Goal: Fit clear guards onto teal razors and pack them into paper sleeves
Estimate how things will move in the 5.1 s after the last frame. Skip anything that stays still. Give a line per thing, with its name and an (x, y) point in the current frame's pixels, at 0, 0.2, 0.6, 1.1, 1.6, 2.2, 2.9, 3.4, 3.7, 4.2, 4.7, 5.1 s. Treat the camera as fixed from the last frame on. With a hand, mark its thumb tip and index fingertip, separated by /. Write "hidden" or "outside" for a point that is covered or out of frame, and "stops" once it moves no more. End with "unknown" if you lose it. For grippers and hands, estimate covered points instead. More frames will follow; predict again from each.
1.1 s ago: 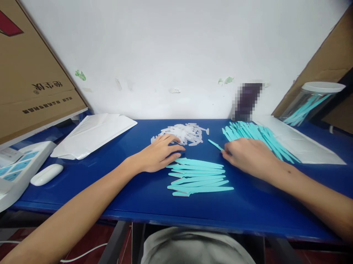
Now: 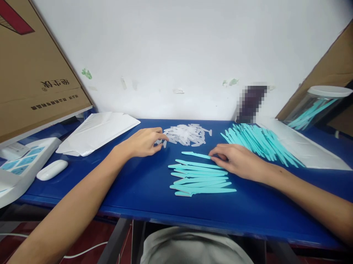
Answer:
teal razor: (199, 155) (200, 156) (207, 150) (202, 149) (199, 153) (202, 153) (196, 151) stops
teal razor: (199, 164) (199, 164) (199, 164) (199, 164) (199, 164) (199, 164) (199, 164) (197, 163) (198, 161) (198, 160) (200, 154) (199, 152)
clear razor guard: (164, 144) (164, 144) (174, 148) (183, 151) (183, 152) (186, 153) (183, 149) stops
clear razor guard: hidden hidden hidden hidden hidden hidden hidden (154, 140) (154, 144) (177, 152) (180, 153) (180, 153)
left hand: (163, 144)/(169, 142) (161, 145)/(167, 144) (171, 148)/(172, 149) (180, 150)/(181, 153) (181, 151)/(184, 153) (183, 152)/(185, 155) (179, 144)/(182, 143) (149, 141)/(155, 141) (152, 144)/(154, 145) (177, 152)/(177, 152) (174, 154)/(177, 155) (174, 153)/(175, 155)
right hand: (212, 158)/(209, 158) (215, 156)/(212, 158) (221, 153)/(227, 160) (217, 153)/(220, 156) (216, 154)/(217, 156) (212, 154)/(205, 150) (212, 153)/(208, 152) (211, 164)/(208, 166) (211, 163)/(215, 166) (212, 158)/(217, 162) (215, 155)/(213, 156) (216, 153)/(212, 155)

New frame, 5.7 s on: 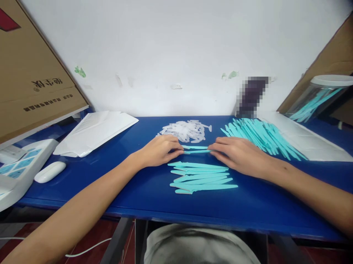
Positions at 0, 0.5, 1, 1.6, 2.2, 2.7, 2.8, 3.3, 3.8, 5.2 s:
teal razor: (195, 165) (195, 165) (193, 163) (194, 155) (194, 156) (194, 155) (194, 155) (197, 155) (195, 158) hidden
teal razor: hidden hidden (198, 166) (198, 166) (198, 166) (198, 166) (198, 166) (198, 166) (198, 166) (196, 156)
clear razor guard: hidden (158, 139) (169, 149) (172, 155) (173, 157) (172, 156) (174, 156) (185, 156) (180, 158) hidden
left hand: (182, 151)/(182, 152) (152, 139)/(157, 139) (166, 150)/(165, 152) (167, 156)/(167, 159) (168, 158)/(166, 161) (167, 158)/(166, 160) (169, 158)/(169, 161) (182, 156)/(182, 158) (175, 143)/(182, 141) (174, 159)/(173, 160)
right hand: (212, 152)/(209, 153) (211, 168)/(206, 165) (211, 164)/(207, 166) (214, 153)/(212, 156) (214, 154)/(212, 157) (214, 154)/(214, 158) (213, 155)/(211, 159) (216, 154)/(215, 158) (213, 166)/(210, 166) (214, 154)/(218, 158)

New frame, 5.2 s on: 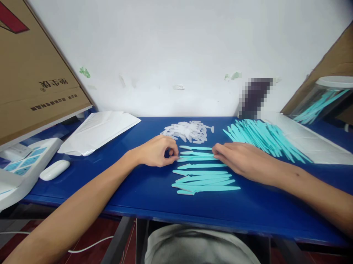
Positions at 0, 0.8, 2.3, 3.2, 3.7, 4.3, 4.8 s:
teal razor: (201, 166) (201, 166) (195, 157) (196, 157) hidden hidden hidden
teal razor: (199, 172) (199, 172) (199, 172) (198, 171) (199, 169) (198, 166) (198, 160)
clear razor guard: hidden (163, 145) (178, 159) (181, 158) hidden hidden hidden
clear razor guard: hidden hidden hidden (162, 136) (169, 152) (169, 150) (176, 162)
left hand: (176, 159)/(175, 160) (165, 140)/(167, 142) (173, 162)/(172, 165) (158, 139)/(162, 137) (169, 156)/(171, 153) (168, 155)/(165, 156) (172, 166)/(174, 165)
right hand: (216, 155)/(220, 159) (215, 158)/(213, 159) (211, 162)/(212, 164) (215, 169)/(214, 171) (217, 170)/(221, 174) (217, 164)/(221, 168) (218, 162)/(223, 165)

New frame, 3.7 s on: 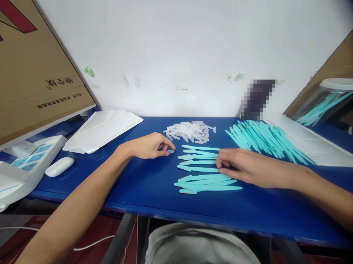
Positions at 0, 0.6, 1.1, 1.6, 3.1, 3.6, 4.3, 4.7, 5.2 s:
teal razor: (201, 169) (200, 166) (200, 160) (200, 162) (199, 158) (199, 158) hidden hidden hidden
teal razor: hidden (204, 177) (204, 177) (204, 177) (204, 177) (203, 176) (202, 164) (201, 162) (200, 157)
clear razor guard: (171, 151) (171, 149) (178, 162) (177, 159) (185, 162) (185, 162) hidden hidden hidden
clear razor guard: hidden hidden hidden hidden (170, 136) (173, 150) (177, 163) (175, 157) (176, 155)
left hand: (171, 155)/(174, 153) (170, 154)/(167, 155) (174, 165)/(176, 164) (175, 162)/(174, 161) (168, 136)/(169, 135) (171, 150)/(169, 150) (174, 166)/(170, 165) (174, 161)/(172, 157) (175, 159)/(173, 156)
right hand: (219, 170)/(223, 174) (219, 164)/(223, 168) (220, 162)/(225, 165) (221, 164)/(223, 166) (216, 166)/(217, 169) (221, 176)/(223, 177) (221, 169)/(228, 174) (220, 167)/(228, 172) (219, 166)/(227, 170)

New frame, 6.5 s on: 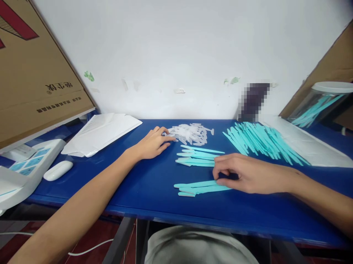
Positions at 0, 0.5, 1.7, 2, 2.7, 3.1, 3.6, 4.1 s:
teal razor: (199, 184) (201, 180) (199, 169) (201, 169) (196, 168) stops
teal razor: (206, 187) (206, 187) (206, 187) (206, 187) (207, 190) (204, 181) (206, 177) (206, 173)
clear razor guard: hidden (166, 154) (179, 167) (184, 167) (181, 167) (181, 167) (181, 167) hidden
clear razor guard: hidden hidden hidden hidden (174, 146) (164, 147) (172, 167) (183, 171)
left hand: (169, 143)/(175, 140) (162, 156)/(165, 157) (178, 169)/(172, 166) (188, 162)/(184, 159) (171, 146)/(173, 148) (159, 150)/(168, 148) (175, 169)/(174, 166) (182, 175)/(180, 174)
right hand: (217, 183)/(219, 185) (222, 178)/(223, 181) (218, 171)/(220, 175) (216, 171)/(219, 176) (221, 191)/(226, 189) (220, 185)/(229, 186) (226, 180)/(229, 183) (220, 178)/(228, 183)

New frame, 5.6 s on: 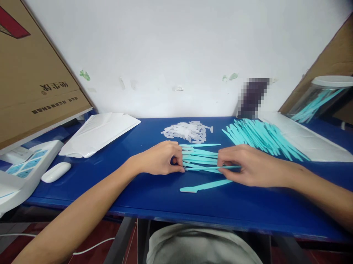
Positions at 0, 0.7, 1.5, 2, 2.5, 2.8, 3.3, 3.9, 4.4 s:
teal razor: (208, 169) (200, 167) (200, 167) (200, 167) (200, 167) (200, 167) (200, 167) (200, 167) hidden
teal razor: (206, 186) (208, 186) (207, 155) (209, 154) (209, 153) (209, 153) (208, 153) hidden hidden
clear razor guard: hidden (167, 134) (178, 147) (182, 145) (183, 145) (184, 145) (187, 148) hidden hidden
left hand: (186, 173)/(181, 173) (167, 139)/(170, 136) (179, 149)/(177, 148) (182, 143)/(181, 143) (184, 142)/(182, 145) (185, 141)/(183, 145) (189, 144)/(186, 148) (187, 172)/(181, 163) (188, 162)/(177, 165)
right hand: (222, 171)/(227, 175) (220, 187)/(222, 187) (228, 166)/(230, 170) (228, 160)/(229, 166) (228, 158)/(227, 163) (228, 159)/(227, 165) (222, 157)/(222, 163) (215, 165)/(214, 165) (218, 154)/(215, 157)

